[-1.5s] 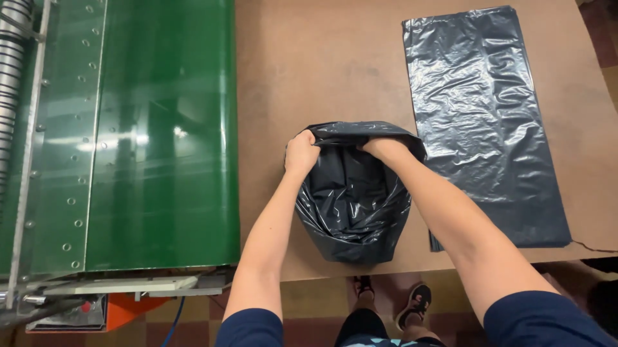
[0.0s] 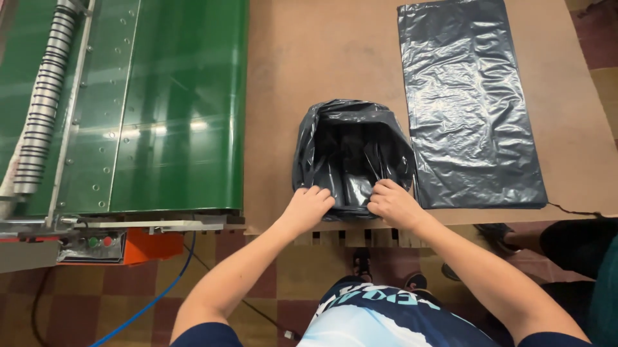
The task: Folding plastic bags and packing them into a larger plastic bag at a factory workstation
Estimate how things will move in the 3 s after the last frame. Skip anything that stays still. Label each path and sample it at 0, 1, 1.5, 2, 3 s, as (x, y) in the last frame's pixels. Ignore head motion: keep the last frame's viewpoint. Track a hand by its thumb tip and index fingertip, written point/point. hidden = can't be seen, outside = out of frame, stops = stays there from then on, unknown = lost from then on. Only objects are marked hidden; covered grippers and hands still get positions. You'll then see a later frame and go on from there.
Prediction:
left hand: (324, 204)/(326, 204) (335, 131)/(316, 110) (321, 115)/(316, 108) (339, 182)/(333, 144) (366, 279)/(364, 245)
right hand: (379, 208)/(377, 207) (359, 132)/(366, 113) (383, 119)/(371, 112) (364, 178)/(356, 142) (413, 232)/(388, 223)

